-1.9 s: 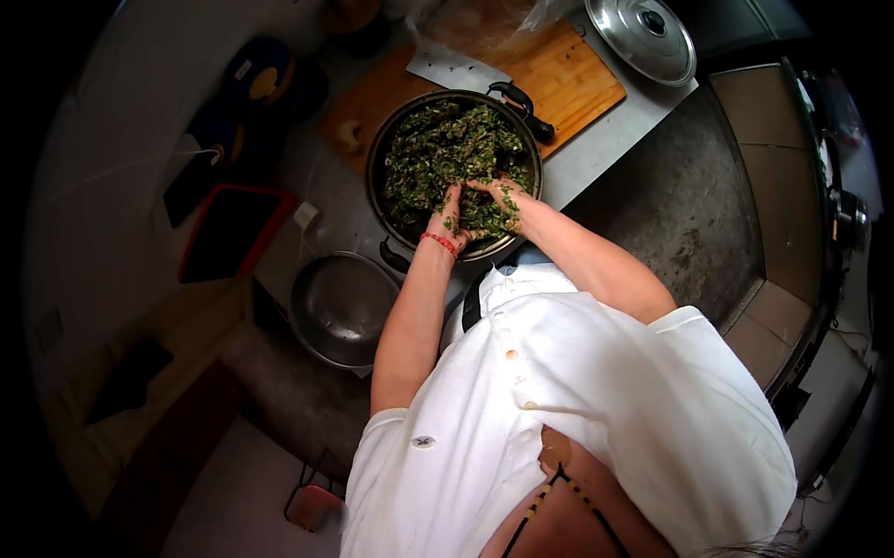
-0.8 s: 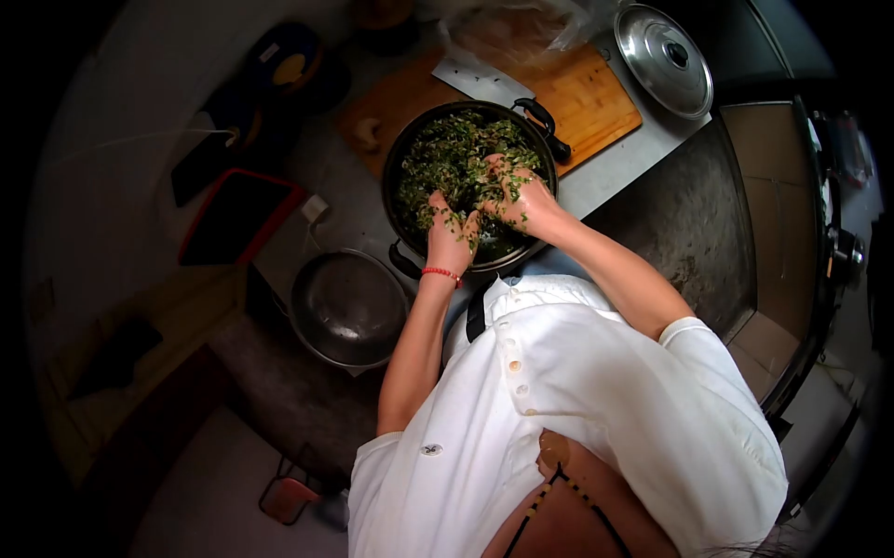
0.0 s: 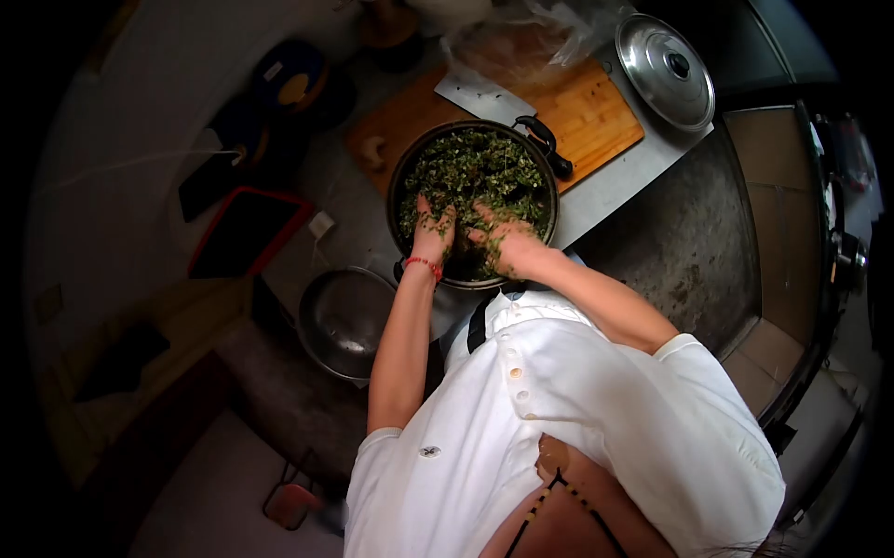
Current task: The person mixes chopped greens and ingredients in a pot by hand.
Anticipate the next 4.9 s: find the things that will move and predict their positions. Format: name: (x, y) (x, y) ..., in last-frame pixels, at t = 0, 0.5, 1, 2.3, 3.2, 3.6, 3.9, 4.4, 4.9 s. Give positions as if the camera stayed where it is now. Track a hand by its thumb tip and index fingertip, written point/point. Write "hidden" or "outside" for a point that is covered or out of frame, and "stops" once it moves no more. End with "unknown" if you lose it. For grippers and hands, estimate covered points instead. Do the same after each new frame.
chopped greens mixture: (475, 181) (469, 212) (475, 203) (470, 202) (473, 206) (474, 196) (474, 199) (477, 204) (474, 213)
left hand: (452, 205)/(426, 193) (418, 194)/(403, 199) (430, 189)/(425, 191) (422, 168)/(420, 167) (465, 246)/(459, 242) (453, 216)/(451, 208) (453, 217)/(451, 208) (440, 152)/(438, 150) (449, 175)/(456, 158)
right hand: (498, 250)/(475, 229) (459, 156)/(457, 148) (461, 206)/(447, 187) (507, 168)/(509, 150) (500, 239)/(484, 216) (495, 223)/(490, 216) (494, 229)/(490, 221) (522, 173)/(532, 162) (497, 187)/(486, 169)

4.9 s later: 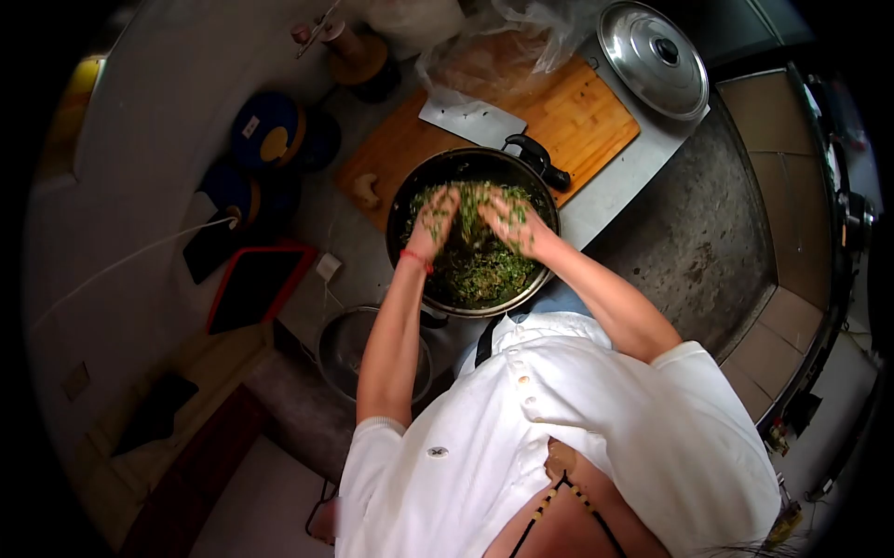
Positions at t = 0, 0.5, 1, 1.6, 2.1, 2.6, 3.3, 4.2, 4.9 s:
chopped greens mixture: (475, 243) (473, 230) (466, 229) (468, 245) (474, 246) (475, 235) (458, 235) (472, 248) (474, 245)
left hand: (446, 207)/(450, 188) (468, 277)/(462, 265) (470, 257)/(460, 244) (417, 272)/(430, 255) (423, 260)/(433, 247) (506, 270)/(499, 269) (468, 246)/(471, 249) (435, 279)/(439, 275) (447, 252)/(446, 244)
right hand: (494, 215)/(481, 197) (515, 279)/(512, 277) (505, 244)/(499, 229) (423, 187)/(431, 188) (418, 223)/(419, 221) (539, 249)/(530, 247) (474, 233)/(461, 228) (445, 191)/(434, 175) (454, 245)/(435, 242)

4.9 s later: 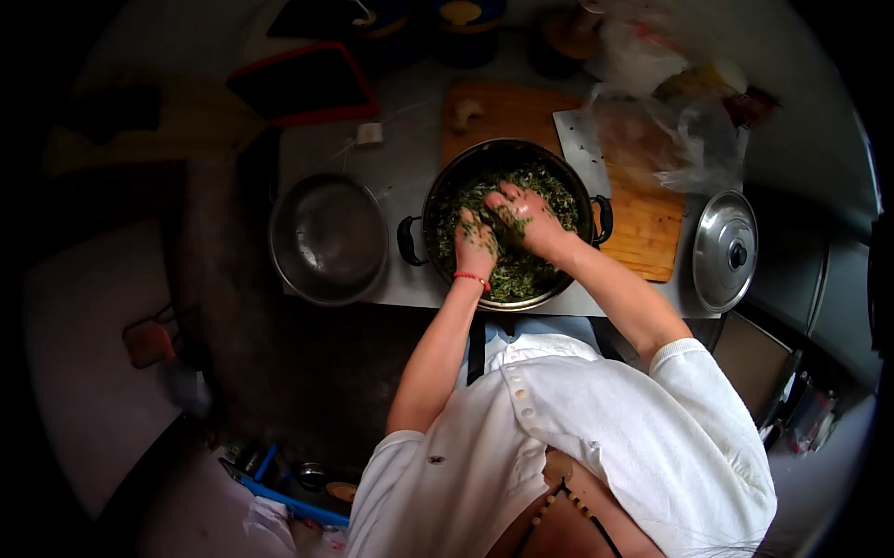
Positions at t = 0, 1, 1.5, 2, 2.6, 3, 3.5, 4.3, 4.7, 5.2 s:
left hand: (479, 219)/(483, 213) (489, 217)/(475, 200) (469, 173)/(488, 161) (486, 258)/(473, 244) (487, 247)/(487, 227) (467, 184)/(461, 180) (487, 210)/(487, 204) (475, 254)/(474, 253) (494, 271)/(494, 265) (499, 186)/(494, 184)
right hand: (501, 219)/(490, 202) (562, 234)/(561, 210) (519, 185)/(511, 164) (526, 258)/(510, 235) (521, 238)/(508, 213) (555, 190)/(562, 181) (520, 220)/(518, 198) (517, 262)/(513, 252) (515, 238)/(501, 218) (568, 236)/(584, 223)

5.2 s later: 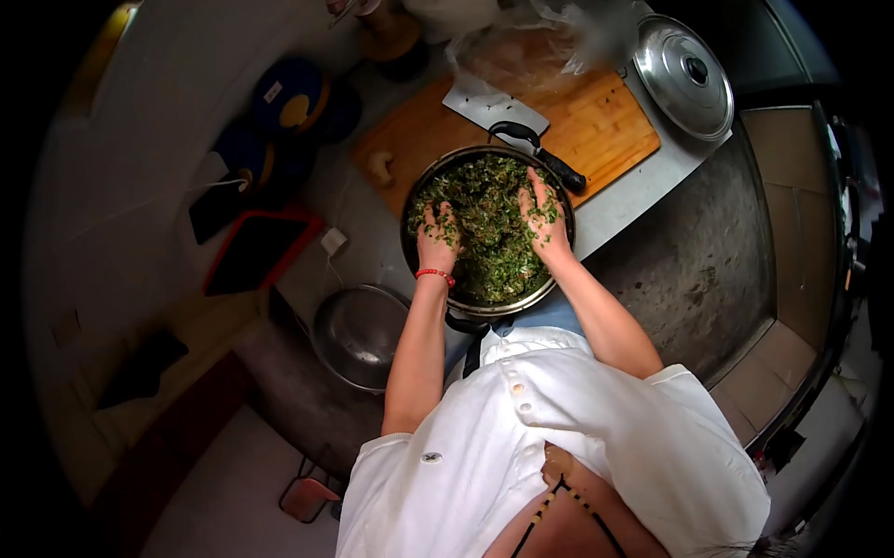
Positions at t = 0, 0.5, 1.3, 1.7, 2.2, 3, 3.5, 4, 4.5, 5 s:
left hand: (441, 207)/(441, 205) (441, 206)/(448, 212) (471, 269)/(469, 271) (471, 270)/(471, 260) (453, 224)/(441, 197) (471, 283)/(478, 235) (461, 236)/(452, 206) (475, 271)/(455, 220) (459, 225)/(449, 181) (471, 251)/(449, 202)
right hand: (528, 196)/(533, 173) (488, 189)/(480, 177) (509, 267)/(506, 260) (464, 250)/(457, 234) (530, 235)/(527, 213) (513, 268)/(491, 249) (512, 231)/(492, 219) (506, 266)/(492, 251) (492, 199)/(487, 198) (499, 208)/(479, 184)

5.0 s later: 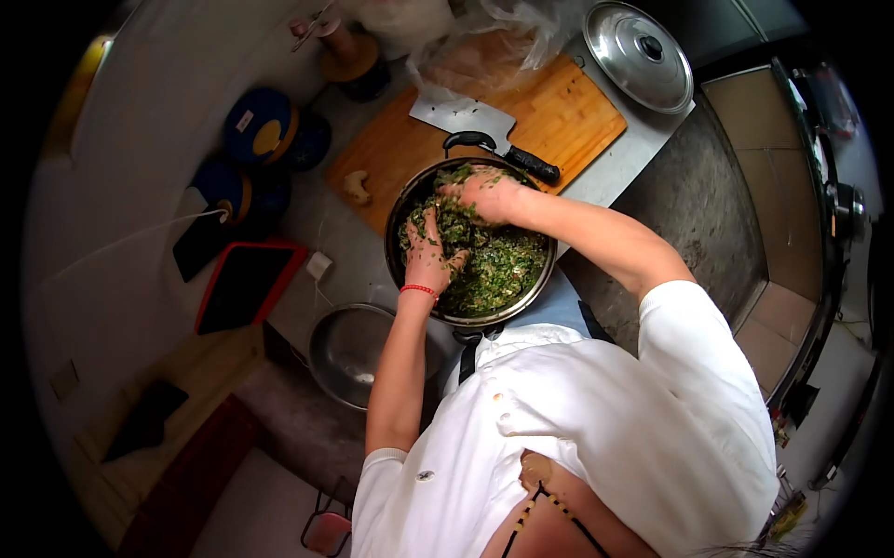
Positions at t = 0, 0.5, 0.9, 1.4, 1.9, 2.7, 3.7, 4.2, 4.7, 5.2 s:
chopped greens mixture: (479, 244) (475, 242) (473, 247) (469, 248) (480, 245) (475, 260) (464, 258) (467, 249) (460, 243) (461, 253)
left hand: (456, 255)/(429, 209) (438, 239)/(447, 207) (437, 236)/(439, 220) (450, 249)/(441, 230) (412, 254)/(441, 215) (461, 277)/(464, 277) (509, 293)/(467, 275) (469, 275)/(462, 270) (492, 281)/(456, 265) (507, 282)/(466, 258)
right hand: (478, 208)/(455, 188) (510, 276)/(515, 270) (500, 238)/(492, 230) (486, 263)/(458, 248) (456, 273)/(445, 269) (492, 231)/(456, 235) (524, 240)/(486, 259) (484, 239)/(471, 238) (500, 253)/(476, 256) (507, 246)/(491, 250)

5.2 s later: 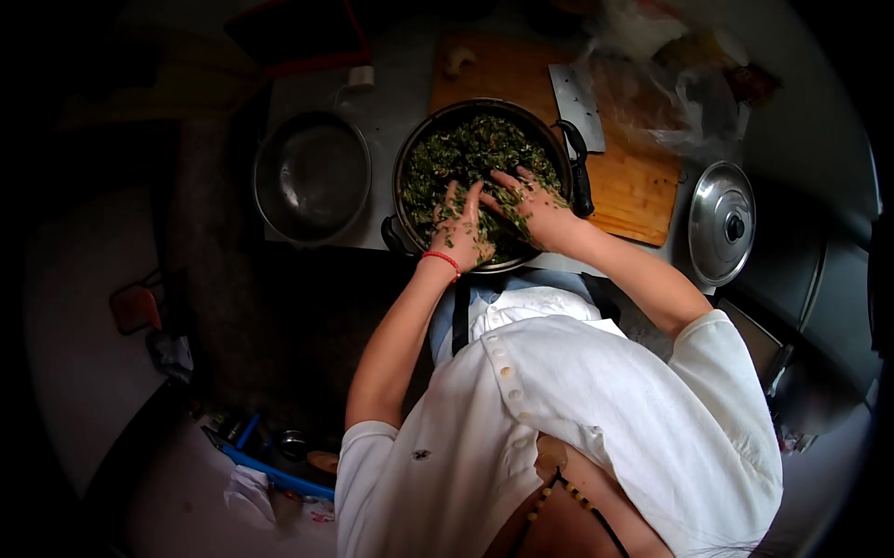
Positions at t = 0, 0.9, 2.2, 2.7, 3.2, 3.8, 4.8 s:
left hand: (482, 235)/(476, 185) (484, 251)/(473, 199) (460, 165)/(456, 176) (476, 215)/(449, 167) (453, 195)/(452, 186) (466, 156)/(433, 143) (431, 133)/(432, 147)
right hand: (517, 208)/(503, 198) (510, 234)/(484, 199) (499, 162)/(500, 175) (502, 227)/(500, 218) (501, 189)/(491, 182) (483, 168)/(480, 165) (465, 150)/(455, 146)

